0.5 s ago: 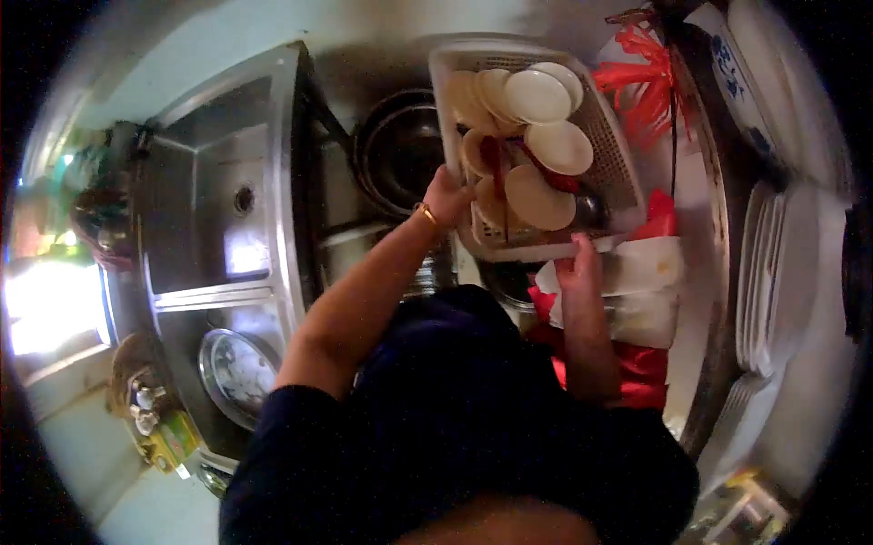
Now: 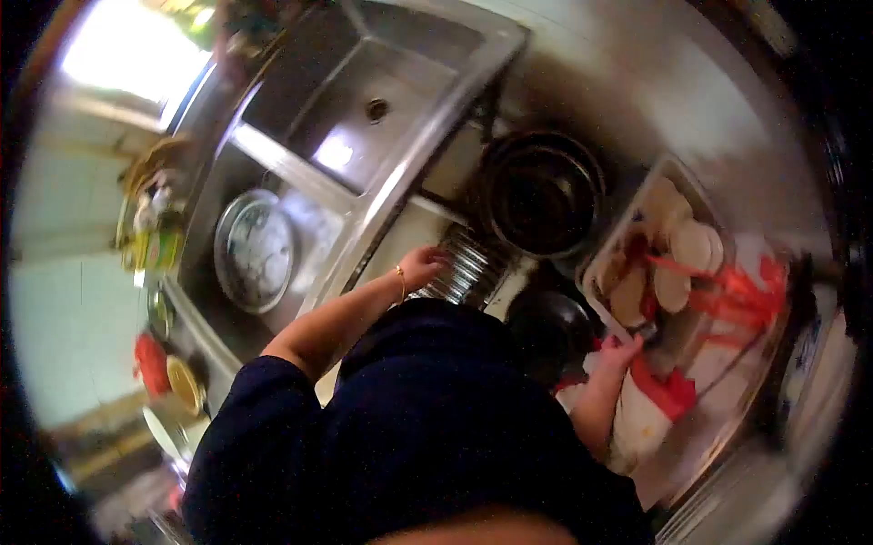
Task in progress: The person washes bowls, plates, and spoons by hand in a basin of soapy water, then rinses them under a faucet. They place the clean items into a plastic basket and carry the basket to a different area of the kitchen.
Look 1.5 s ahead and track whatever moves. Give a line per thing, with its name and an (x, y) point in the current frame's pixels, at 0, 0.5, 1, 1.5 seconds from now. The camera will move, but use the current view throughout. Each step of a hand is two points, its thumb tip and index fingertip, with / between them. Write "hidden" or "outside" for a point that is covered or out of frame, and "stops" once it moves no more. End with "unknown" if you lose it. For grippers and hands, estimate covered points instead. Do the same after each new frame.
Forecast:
left hand: (445, 268)/(447, 254) (326, 347)/(327, 331) (288, 463)/(284, 458) (342, 474)/(343, 472)
right hand: (639, 334)/(631, 323) (596, 277)/(562, 270) (258, 321)/(259, 316) (191, 397)/(188, 394)

